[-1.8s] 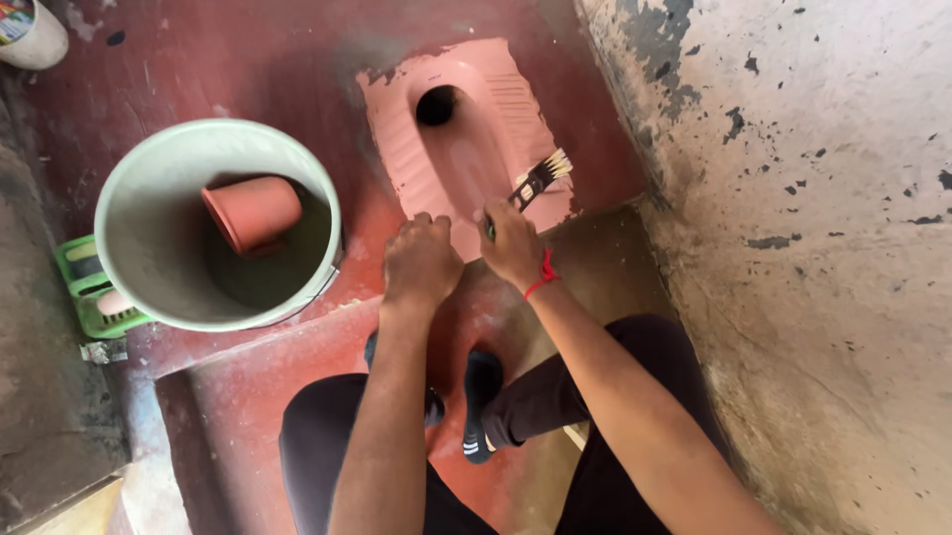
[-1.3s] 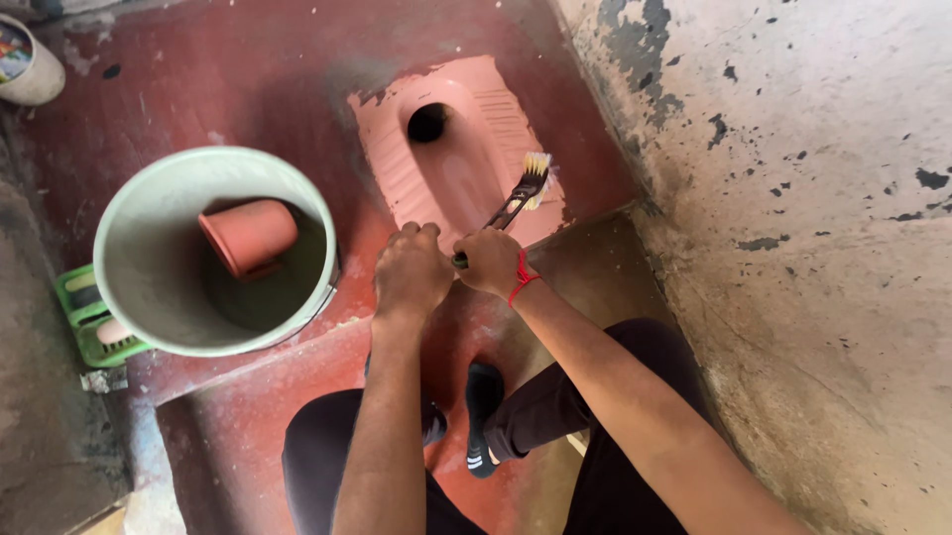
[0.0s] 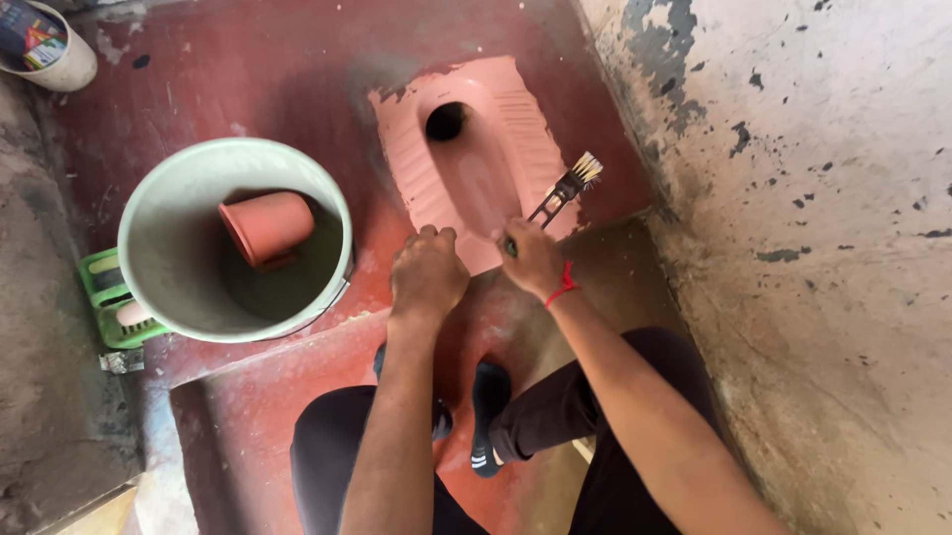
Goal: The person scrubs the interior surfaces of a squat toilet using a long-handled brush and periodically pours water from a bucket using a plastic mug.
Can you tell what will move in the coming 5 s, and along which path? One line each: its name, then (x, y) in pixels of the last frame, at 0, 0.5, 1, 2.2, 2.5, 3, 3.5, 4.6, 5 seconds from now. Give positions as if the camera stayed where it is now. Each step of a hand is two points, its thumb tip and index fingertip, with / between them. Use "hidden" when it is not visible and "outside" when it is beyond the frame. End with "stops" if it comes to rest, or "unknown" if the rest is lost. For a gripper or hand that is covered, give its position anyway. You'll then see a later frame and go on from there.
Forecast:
long-handled toilet brush: (553, 201) (535, 218) (529, 205) (516, 172) (506, 174) (498, 151) (502, 159) (490, 147) (518, 133)
left hand: (444, 259)/(446, 244) (444, 257)/(445, 244) (449, 254)/(448, 237) (447, 242)/(445, 227) stops
right hand: (491, 243)/(500, 248) (487, 266)/(494, 268) (488, 262)/(489, 255) (490, 243)/(481, 235) (472, 231)/(471, 224) (469, 211)/(473, 209) (468, 219)/(474, 213) (473, 213)/(468, 204) (482, 198)/(482, 188)

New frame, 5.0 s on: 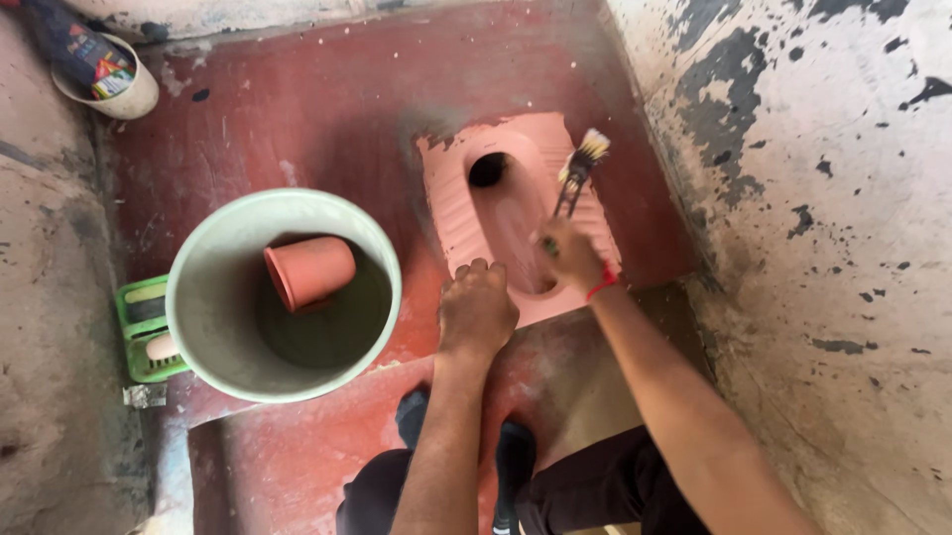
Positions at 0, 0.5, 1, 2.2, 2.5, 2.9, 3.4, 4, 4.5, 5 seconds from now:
long-handled toilet brush: (571, 189) (568, 234) (561, 296) (558, 298) (560, 299) (547, 239) (542, 203) (543, 228) (538, 201) (549, 209)
right hand: (528, 248)/(529, 237) (556, 300)/(551, 288) (541, 373)/(550, 360) (602, 344)/(613, 342) (613, 357)/(604, 315) (595, 283)/(591, 260) (590, 252)/(587, 234) (578, 241)/(577, 228) (580, 229)/(581, 219) (592, 249)/(594, 243)

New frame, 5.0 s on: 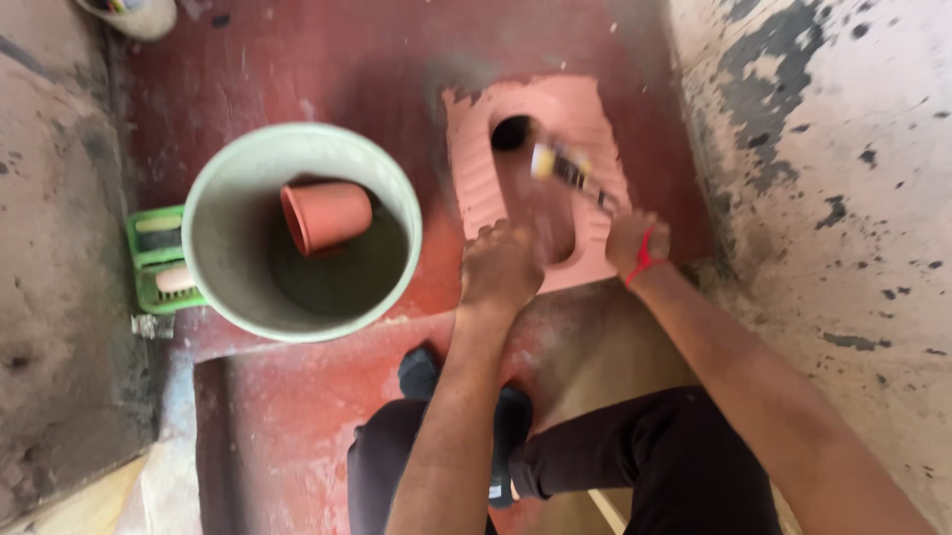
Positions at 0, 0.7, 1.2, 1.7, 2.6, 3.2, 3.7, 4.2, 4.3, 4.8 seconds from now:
long-handled toilet brush: (580, 180) (597, 203) (586, 196) (583, 190) (587, 174) (587, 178) (588, 215) (589, 199) (586, 208) (596, 183)
left hand: (523, 254)/(518, 241) (523, 253)/(519, 236) (540, 245)/(535, 236) (539, 245)/(531, 233) (527, 246)/(521, 236) (534, 247)/(525, 238) (543, 248)/(539, 233) stops
right hand: (621, 225)/(623, 219) (628, 263)/(629, 268) (620, 250)/(631, 256) (631, 250)/(623, 221) (637, 240)/(628, 207) (628, 246)/(629, 222) (627, 271)/(626, 273) (626, 256)/(624, 255) (622, 255)/(620, 260) (613, 238)/(607, 252)

